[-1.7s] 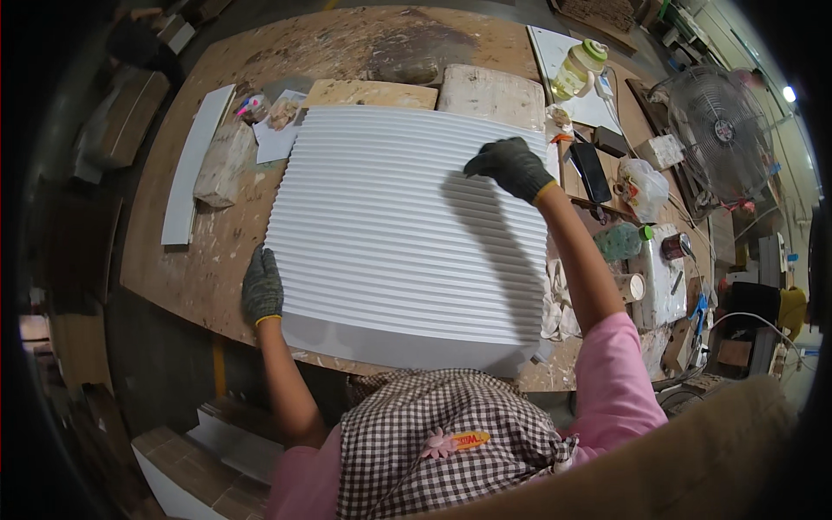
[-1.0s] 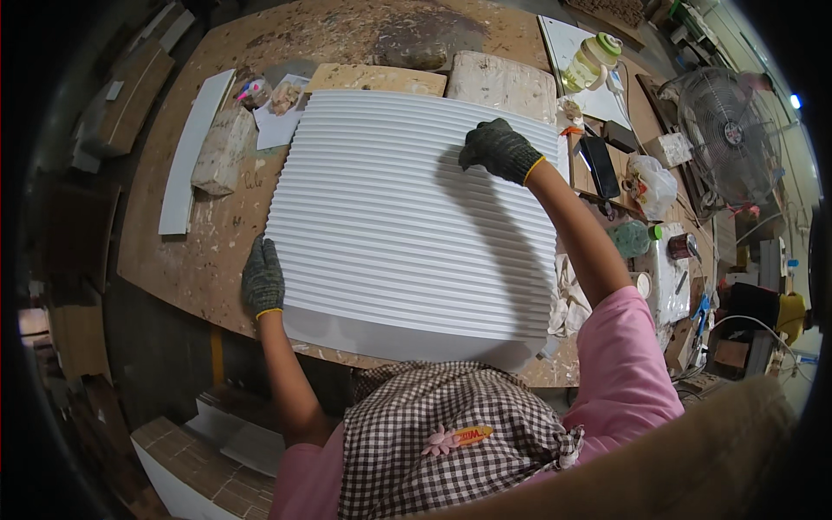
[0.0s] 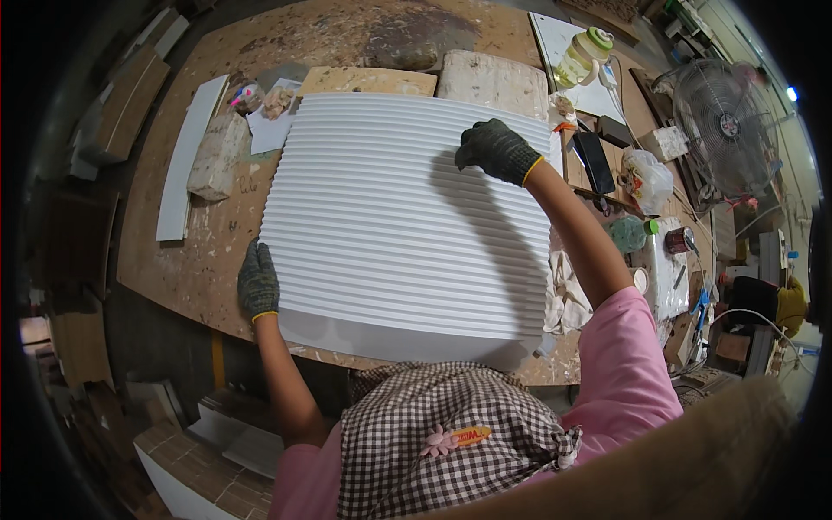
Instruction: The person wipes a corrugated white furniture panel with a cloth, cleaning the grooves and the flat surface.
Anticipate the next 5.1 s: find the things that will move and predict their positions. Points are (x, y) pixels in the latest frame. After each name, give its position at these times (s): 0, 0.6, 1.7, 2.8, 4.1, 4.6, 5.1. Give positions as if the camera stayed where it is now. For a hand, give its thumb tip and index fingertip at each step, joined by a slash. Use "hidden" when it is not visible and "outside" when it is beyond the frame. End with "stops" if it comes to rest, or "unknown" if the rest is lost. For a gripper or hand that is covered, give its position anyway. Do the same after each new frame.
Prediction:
left hand: (262, 246)/(255, 240) (262, 247)/(255, 239) (262, 247)/(255, 239) (260, 247)/(252, 239) (267, 242)/(262, 240) (267, 240)/(259, 238) (280, 242)/(269, 238)
right hand: (472, 161)/(466, 166) (482, 158)/(476, 163) (493, 166)/(491, 170) (543, 178)/(538, 181) (670, 274)/(672, 267) (670, 268)/(674, 261) (533, 287)/(554, 264)

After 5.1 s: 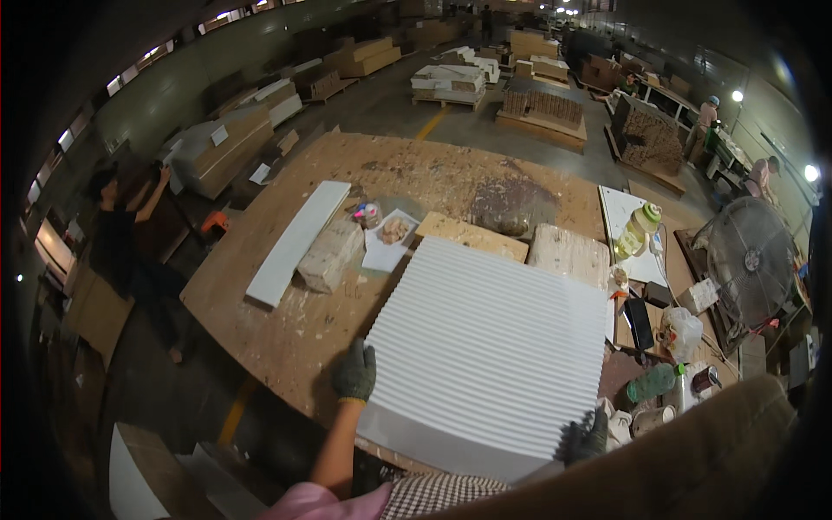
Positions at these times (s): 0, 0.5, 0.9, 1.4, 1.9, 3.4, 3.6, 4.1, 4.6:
small grey cloth pad: hidden hidden hidden (568, 463) (625, 381) (581, 327) (543, 319) (520, 314) (480, 301)
left hand: (369, 350)/(357, 343) (372, 370)/(356, 349) (348, 351)/(343, 335) (352, 340)/(345, 329) (359, 348)/(347, 337) (355, 353)/(344, 342) stops
right hand: (573, 427)/(593, 410) (590, 443)/(580, 450) (576, 429)/(579, 422) (575, 469)/(585, 461) (615, 392)/(617, 378) (578, 330)/(578, 335) (544, 329)/(544, 326) (519, 321)/(514, 317) (479, 312)/(476, 309)

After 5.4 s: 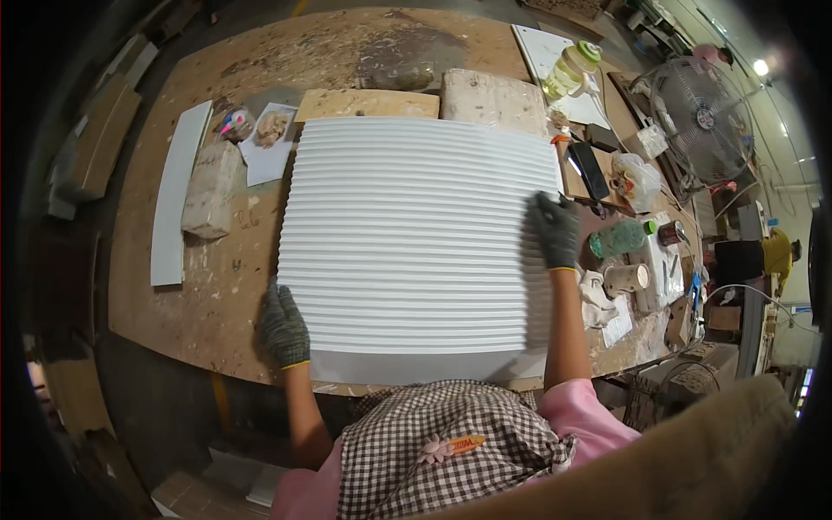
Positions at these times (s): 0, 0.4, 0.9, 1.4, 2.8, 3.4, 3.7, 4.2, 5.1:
small grey cloth pad: (546, 196) (431, 182) (461, 186) (576, 208) (577, 197) (360, 148) (360, 154) (308, 156) (328, 217)
right hand: (518, 198)/(517, 200) (432, 196)/(436, 191) (468, 197)/(477, 191) (552, 219)/(557, 214) (570, 194)/(576, 195) (358, 161)/(359, 156) (358, 167)/(358, 161) (318, 168)/(320, 162) (340, 231)/(342, 223)

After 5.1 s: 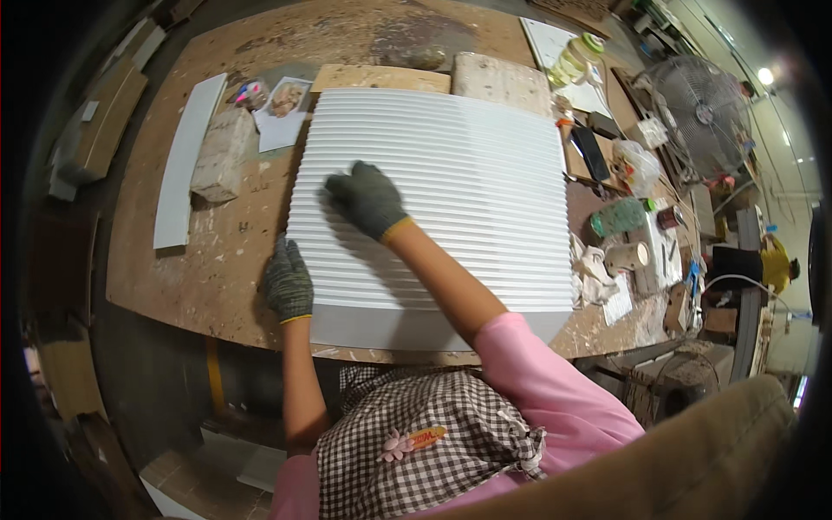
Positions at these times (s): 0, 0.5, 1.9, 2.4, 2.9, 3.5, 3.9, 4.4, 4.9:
small grey cloth pad: (333, 181) (430, 179) (463, 232) (509, 256) (520, 254) (536, 252) (545, 247) (340, 226) (340, 216)
left hand: (290, 244)/(281, 235) (290, 239)/(279, 231) (285, 235)/(274, 228) (284, 233)/(271, 227) (286, 231)/(274, 225) (284, 233)/(273, 227) (284, 232)/(274, 228) (293, 240)/(282, 227) (303, 273)/(295, 262)
right hand: (345, 194)/(346, 187) (435, 197)/(437, 187) (461, 253)/(460, 236) (519, 270)/(514, 262) (520, 270)/(515, 265) (545, 267)/(538, 258) (550, 261)/(545, 251) (354, 234)/(344, 230) (344, 225)/(341, 222)

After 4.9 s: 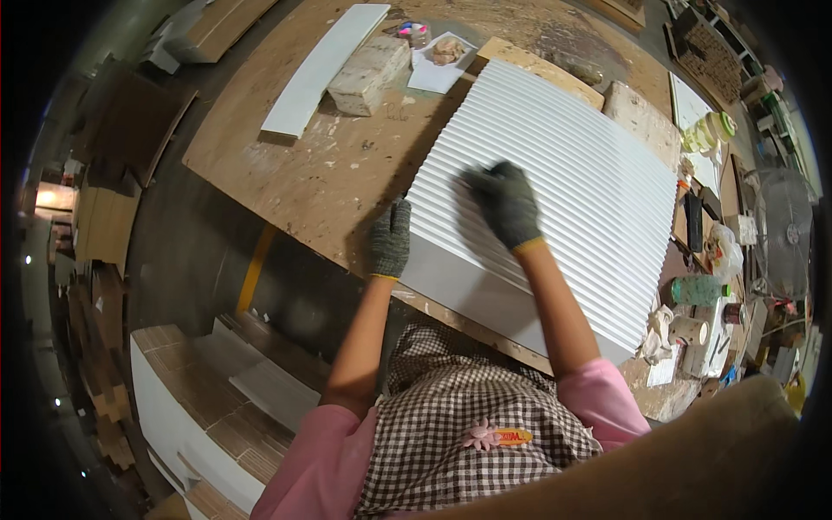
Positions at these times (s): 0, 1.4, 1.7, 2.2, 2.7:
small grey cloth pad: (472, 173) (431, 176) (523, 227) (487, 199) (649, 318)
left hand: (405, 214)/(400, 201) (394, 216)/(390, 195) (386, 200)/(392, 198) (376, 211)/(374, 189) (370, 195)/(373, 192)
right hand: (473, 183)/(470, 179) (433, 193)/(431, 185) (527, 239)/(527, 234) (485, 211)/(488, 207) (639, 326)/(650, 315)

